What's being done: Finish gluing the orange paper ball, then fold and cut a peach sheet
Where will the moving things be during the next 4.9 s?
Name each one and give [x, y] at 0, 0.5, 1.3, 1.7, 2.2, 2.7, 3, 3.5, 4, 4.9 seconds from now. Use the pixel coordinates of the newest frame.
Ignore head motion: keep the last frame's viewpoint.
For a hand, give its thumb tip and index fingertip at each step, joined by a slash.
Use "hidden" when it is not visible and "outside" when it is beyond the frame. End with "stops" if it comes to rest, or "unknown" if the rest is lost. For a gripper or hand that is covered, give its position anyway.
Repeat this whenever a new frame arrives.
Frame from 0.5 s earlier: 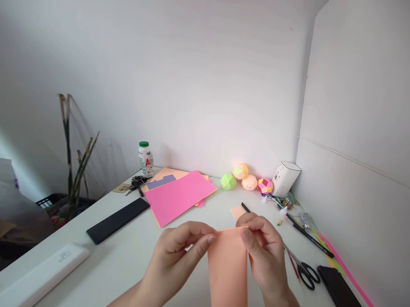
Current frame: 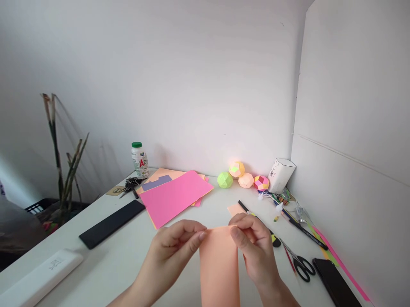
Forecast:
peach paper sheet: [219, 267] [217, 263] [222, 262] [221, 261] [222, 259] [221, 257] [221, 258] stops
left hand: [204, 233]/[204, 238] [209, 227]/[206, 236] [213, 231]/[210, 241] [213, 230]/[209, 239] [211, 229]/[207, 234] [210, 228]/[210, 230] [208, 229]/[210, 235] [206, 231]/[211, 237] [204, 233]/[209, 238] [202, 240]/[211, 239]

